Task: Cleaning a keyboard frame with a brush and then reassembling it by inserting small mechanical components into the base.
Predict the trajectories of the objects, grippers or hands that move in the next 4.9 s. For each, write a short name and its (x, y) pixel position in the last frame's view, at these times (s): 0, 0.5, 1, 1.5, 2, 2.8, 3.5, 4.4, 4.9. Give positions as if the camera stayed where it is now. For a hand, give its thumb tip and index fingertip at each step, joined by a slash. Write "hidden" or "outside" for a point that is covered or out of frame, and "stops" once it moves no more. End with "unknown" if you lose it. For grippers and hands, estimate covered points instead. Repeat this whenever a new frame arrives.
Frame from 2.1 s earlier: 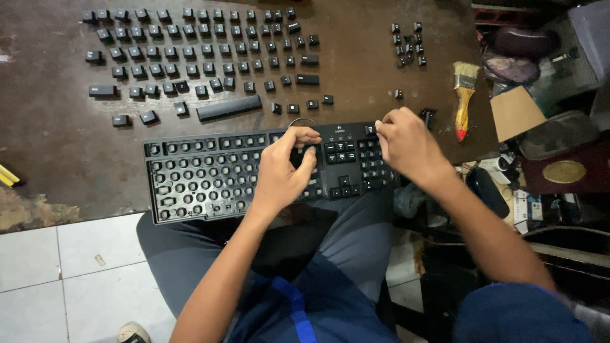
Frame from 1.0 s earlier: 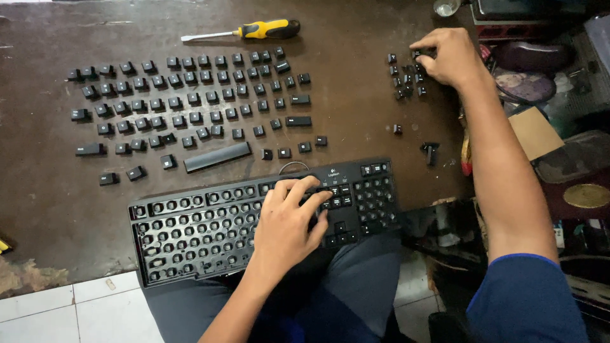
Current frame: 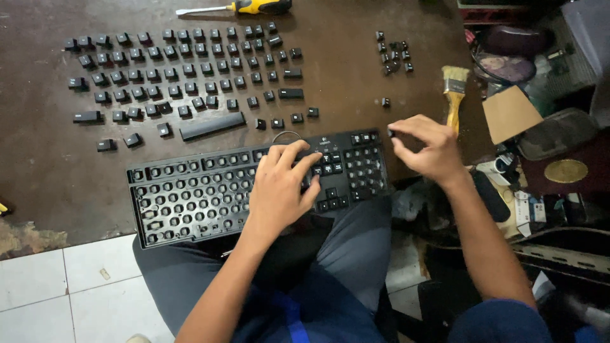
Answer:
black keycap: (392, 132) (373, 134) (372, 132) stops
black keycap: (379, 35) (379, 35) (379, 35) (379, 35) (373, 32) (344, 151) (350, 163) (344, 154) (344, 149)
right hand: (392, 137)/(390, 128) (376, 138)/(371, 135) (376, 136)/(372, 135) (390, 98)/(383, 95) (371, 38)/(373, 27) (345, 154)/(348, 148) (354, 165)/(351, 159) (348, 154)/(343, 150) (350, 153)/(347, 153)

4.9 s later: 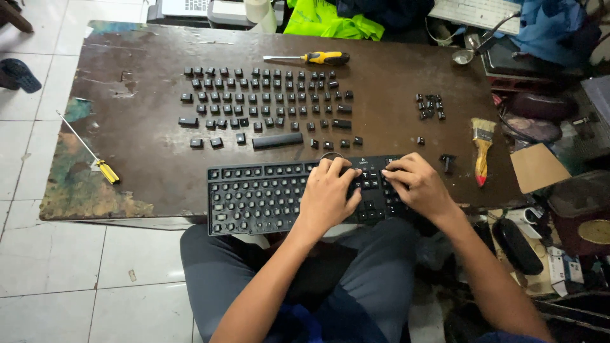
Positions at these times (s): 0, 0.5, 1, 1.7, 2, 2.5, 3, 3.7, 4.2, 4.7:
black keycap: (419, 97) (419, 97) (419, 97) (415, 102) (400, 167) (395, 172) stops
black keycap: hidden hidden hidden hidden hidden hidden hidden (434, 105) (435, 110) (398, 171)
right hand: (389, 178)/(385, 177) (396, 190)/(388, 179) (432, 103)/(426, 90) (415, 107)/(410, 99) (402, 171)/(400, 166) (398, 177)/(393, 176) (393, 186)/(390, 175) (424, 169)/(423, 157) (434, 120)/(433, 110) (393, 182)/(394, 172)

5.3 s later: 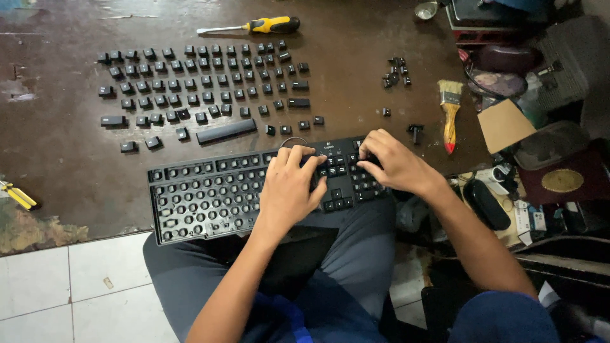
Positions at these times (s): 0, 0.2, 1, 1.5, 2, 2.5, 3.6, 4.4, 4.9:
black keycap: (363, 158) (373, 166) (359, 180) (360, 183) hidden hidden hidden hidden hidden
black keycap: hidden hidden hidden hidden (390, 79) (387, 80) (381, 107) (380, 103) (370, 149)
right hand: (362, 163)/(365, 159) (374, 173)/(371, 169) (361, 182)/(359, 182) (362, 185)/(358, 181) (376, 150)/(375, 146) (386, 88)/(389, 77) (386, 111)/(380, 98) (384, 110)/(378, 99) (372, 154)/(369, 143)

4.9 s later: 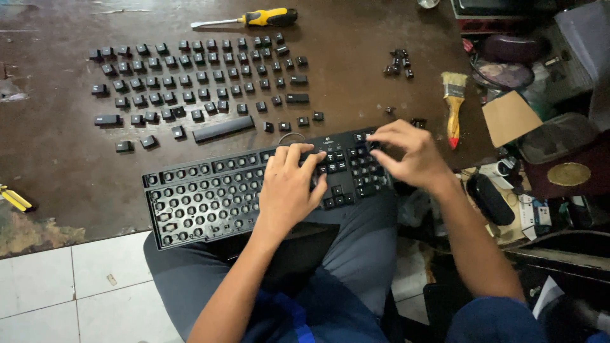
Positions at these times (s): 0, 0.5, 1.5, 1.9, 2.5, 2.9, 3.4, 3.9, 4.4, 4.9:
black keycap: (371, 145) (366, 152) (365, 152) (364, 153) (412, 94) (404, 91) stops
black keycap: (409, 73) (409, 73) (409, 73) (409, 73) (409, 73) (409, 73) (411, 74) (365, 145) stops
right hand: (373, 151)/(369, 139) (365, 156)/(362, 146) (363, 157)/(362, 149) (364, 156)/(362, 151) (412, 100)/(415, 92) (419, 75)/(415, 67) (406, 83)/(405, 70) (363, 150)/(363, 144) (366, 157)/(362, 154) (363, 153)/(361, 152)

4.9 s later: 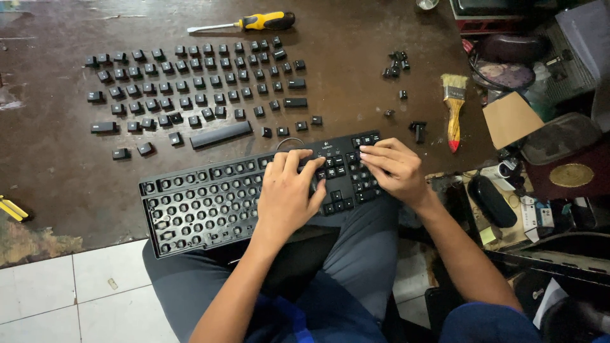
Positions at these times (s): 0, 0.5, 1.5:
left hand: (319, 181)/(321, 161) (321, 183)/(321, 161) (367, 182)/(368, 155)
right hand: (362, 158)/(360, 157) (364, 164)/(362, 161) (423, 102)/(425, 88)

